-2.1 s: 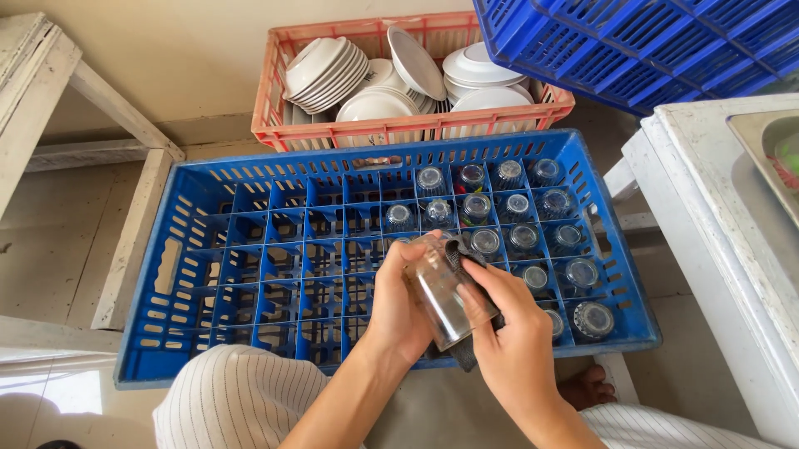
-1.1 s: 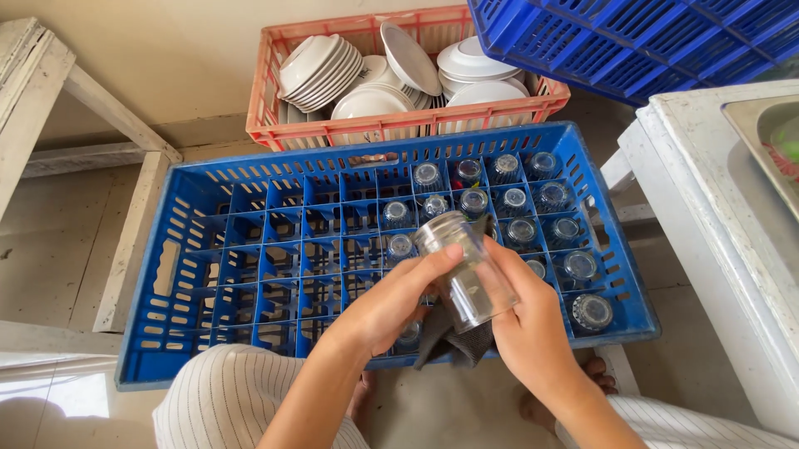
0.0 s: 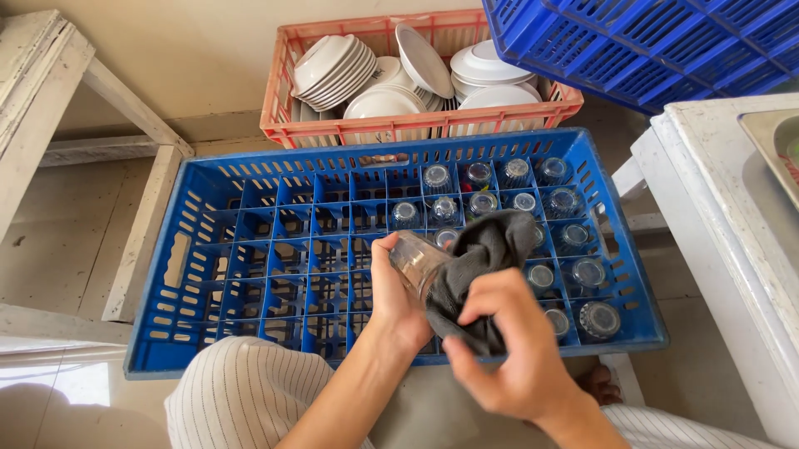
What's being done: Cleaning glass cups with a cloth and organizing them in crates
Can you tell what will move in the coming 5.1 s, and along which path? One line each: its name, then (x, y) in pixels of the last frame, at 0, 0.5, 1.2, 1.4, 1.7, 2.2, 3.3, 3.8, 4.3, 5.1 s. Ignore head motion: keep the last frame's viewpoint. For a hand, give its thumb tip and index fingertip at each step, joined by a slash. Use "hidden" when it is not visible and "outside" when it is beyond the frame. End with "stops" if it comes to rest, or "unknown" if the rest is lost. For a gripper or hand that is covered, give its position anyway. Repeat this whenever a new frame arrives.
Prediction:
clear drinking glass: (421, 264) (426, 266) (429, 265) (422, 264) (424, 260) (450, 269) (475, 324) (424, 253) (436, 255) (452, 294)
dark gray cloth: (481, 274) (476, 299) (459, 301) (465, 285) (471, 281) (468, 275) (520, 279) (422, 308) (439, 304) (466, 280)
left hand: (396, 234)/(445, 245) (402, 231)/(458, 238) (402, 231)/(440, 244) (392, 234)/(433, 244) (398, 228)/(449, 237) (428, 234)/(469, 263) (480, 246)/(497, 283) (406, 221)/(456, 252) (418, 223)/(451, 248) (436, 228)/(477, 261)
right hand: (454, 338)/(468, 317) (424, 352)/(436, 275) (460, 318)/(436, 265) (459, 295)/(484, 287) (463, 282)/(485, 274) (420, 326)/(428, 262) (504, 267)/(523, 240) (420, 354)/(416, 347) (449, 339)/(442, 261) (476, 284)/(474, 227)

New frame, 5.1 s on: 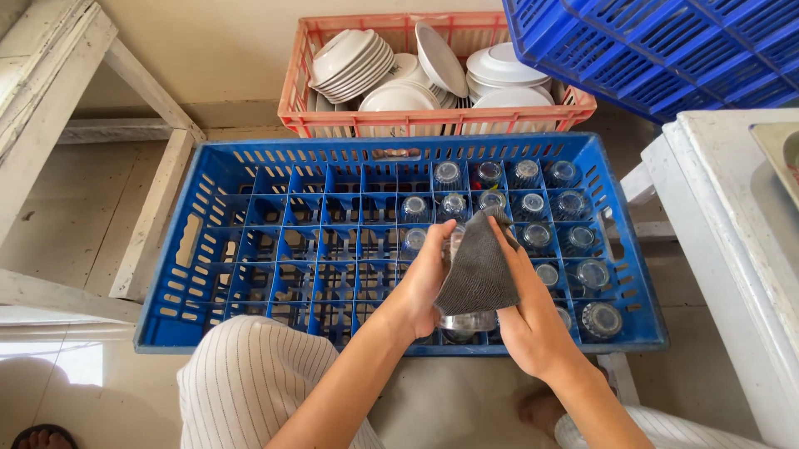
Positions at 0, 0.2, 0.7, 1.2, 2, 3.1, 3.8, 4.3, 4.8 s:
clear drinking glass: (462, 284) (442, 249) (467, 273) (478, 309) (476, 308) (424, 237) (425, 236) (449, 247) (427, 243)
dark gray cloth: (478, 269) (464, 327) (496, 258) (521, 235) (513, 242) (471, 269) (468, 290) (488, 299) (539, 283)
left hand: (450, 219)/(488, 254) (419, 205)/(458, 244) (439, 218)/(483, 245) (515, 311)/(502, 282) (513, 303)/(496, 289) (434, 209)/(428, 217) (413, 207)/(432, 218) (443, 217)/(469, 232) (417, 209)/(432, 223)
right hand: (488, 273)/(487, 219) (472, 333)/(436, 288) (506, 266)/(489, 233) (539, 219)/(514, 230) (511, 240)/(496, 297) (448, 300)/(458, 249) (479, 284)/(452, 289) (526, 258)/(472, 245) (489, 271)/(488, 243)

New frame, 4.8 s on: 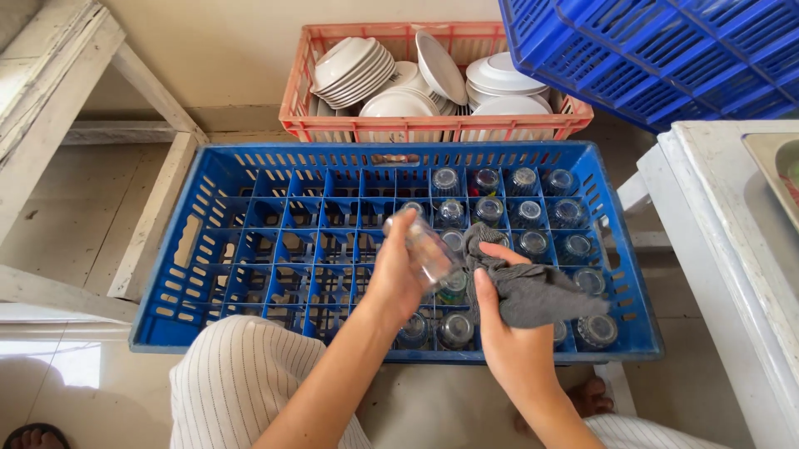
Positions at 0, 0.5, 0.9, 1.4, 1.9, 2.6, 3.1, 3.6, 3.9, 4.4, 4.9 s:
clear drinking glass: (422, 247) (458, 297) (444, 272) (458, 269) (444, 256) (413, 256) (432, 160) (410, 177) stops
dark gray cloth: (531, 287) (511, 271) (470, 310) (514, 285) (478, 242) (372, 242) (391, 207) (388, 192) (392, 182) (411, 204) (562, 278)
left hand: (412, 213)/(427, 227) (443, 235)/(488, 262) (407, 218)/(468, 248) (453, 225)/(469, 229) (422, 203)/(470, 230) (367, 209)/(368, 206) (381, 202)/(384, 181) (376, 187)/(379, 185) (381, 167)/(382, 169) (401, 210)/(411, 206) (536, 296)/(562, 286)
right hand: (481, 274)/(481, 247) (486, 268)/(494, 223) (486, 269)/(456, 269) (466, 268)/(457, 252) (485, 237)/(463, 234) (399, 238)/(400, 238) (410, 168)/(437, 144) (402, 192)/(411, 159) (408, 202)/(413, 164) (435, 186)/(437, 173) (575, 320)/(587, 270)

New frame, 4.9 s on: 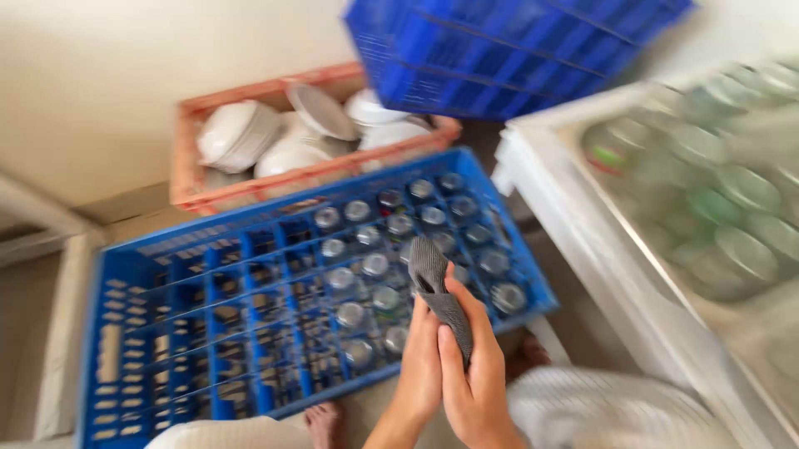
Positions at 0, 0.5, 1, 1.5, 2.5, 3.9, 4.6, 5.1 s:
dark gray cloth: (439, 293) outside outside outside outside (441, 292) (292, 238) (297, 231)
clear drinking glass: hidden outside outside outside outside (333, 257) (311, 262) (313, 263)
left hand: (428, 311)/(448, 295) (793, 380)/(777, 338) outside outside outside (271, 249)/(316, 226) (265, 217)/(310, 215) (273, 223)/(320, 224)
right hand: (448, 328)/(450, 284) outside outside outside outside (427, 326)/(462, 246) (278, 261)/(264, 213) (291, 239)/(298, 206)

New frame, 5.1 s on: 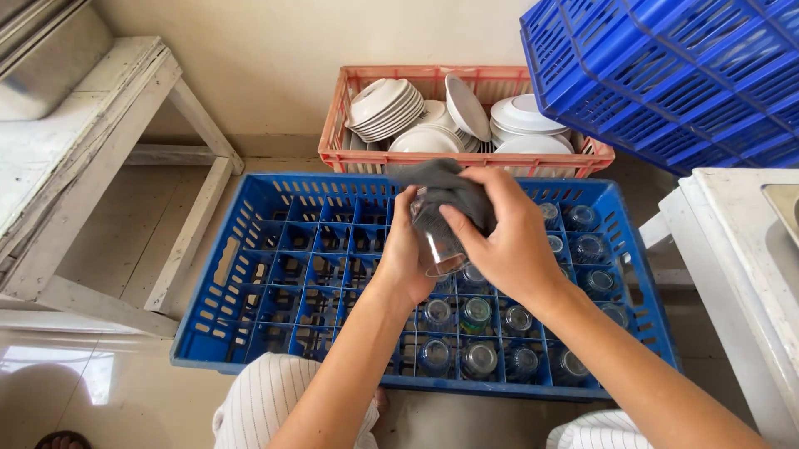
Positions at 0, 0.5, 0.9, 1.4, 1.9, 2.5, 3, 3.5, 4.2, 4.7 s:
dark gray cloth: (449, 200) (472, 256) (449, 287) (456, 266) (469, 266) (480, 307) (461, 310) (480, 287) (465, 281) (459, 271)
clear drinking glass: (437, 239) (428, 254) (435, 266) (439, 302) (437, 284) (435, 284) (427, 277) (439, 281) (432, 286) (429, 288)
left hand: (415, 188)/(451, 206) (439, 182)/(442, 216) (426, 221)/(456, 253) (430, 245)/(467, 268) (425, 241)/(446, 255) (441, 234)/(442, 251) (421, 231)/(454, 263) (436, 228)/(454, 254) (430, 238)/(453, 263) (419, 235)/(456, 258)
right hand: (440, 205)/(459, 175) (462, 272)/(460, 254) (450, 314)/(443, 290) (454, 288)/(453, 258) (466, 286)/(459, 245) (473, 295)/(469, 279) (440, 319)/(444, 299) (468, 264)/(465, 251) (457, 296)/(452, 278) (453, 295)/(442, 266)

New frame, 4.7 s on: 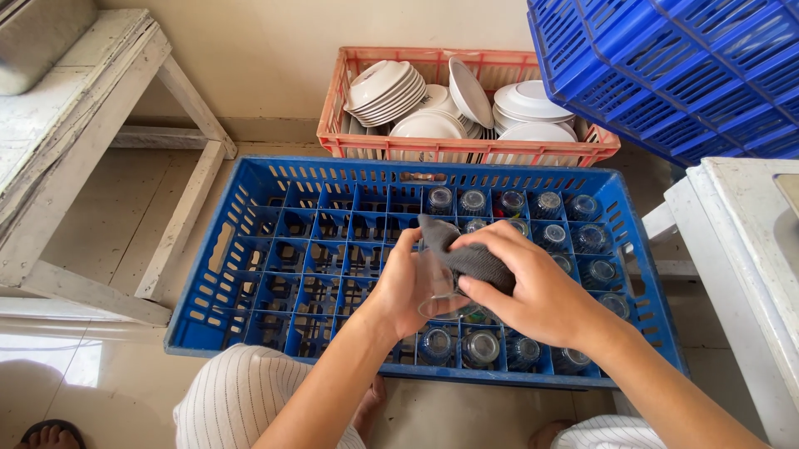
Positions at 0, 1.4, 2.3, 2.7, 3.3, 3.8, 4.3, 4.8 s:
dark gray cloth: (472, 259) (484, 252) (472, 259) (486, 239) (475, 254) (505, 248) (475, 275) (499, 248)
clear drinking glass: (437, 277) (458, 277) (458, 287) (458, 275) (455, 280) (467, 277) (447, 270) (465, 277)
left hand: (427, 222)/(465, 247) (434, 228)/(463, 252) (440, 231)/(474, 253) (433, 224)/(458, 247) (451, 229)/(476, 261) (455, 225)/(483, 260) (442, 219)/(481, 251) (457, 226)/(483, 251)
right hand: (465, 285)/(454, 254) (479, 256)/(472, 236) (469, 279)/(458, 260) (478, 253)/(475, 228) (480, 248)/(465, 230) (502, 236)/(486, 219) (469, 285)/(458, 264) (488, 254)/(479, 238)

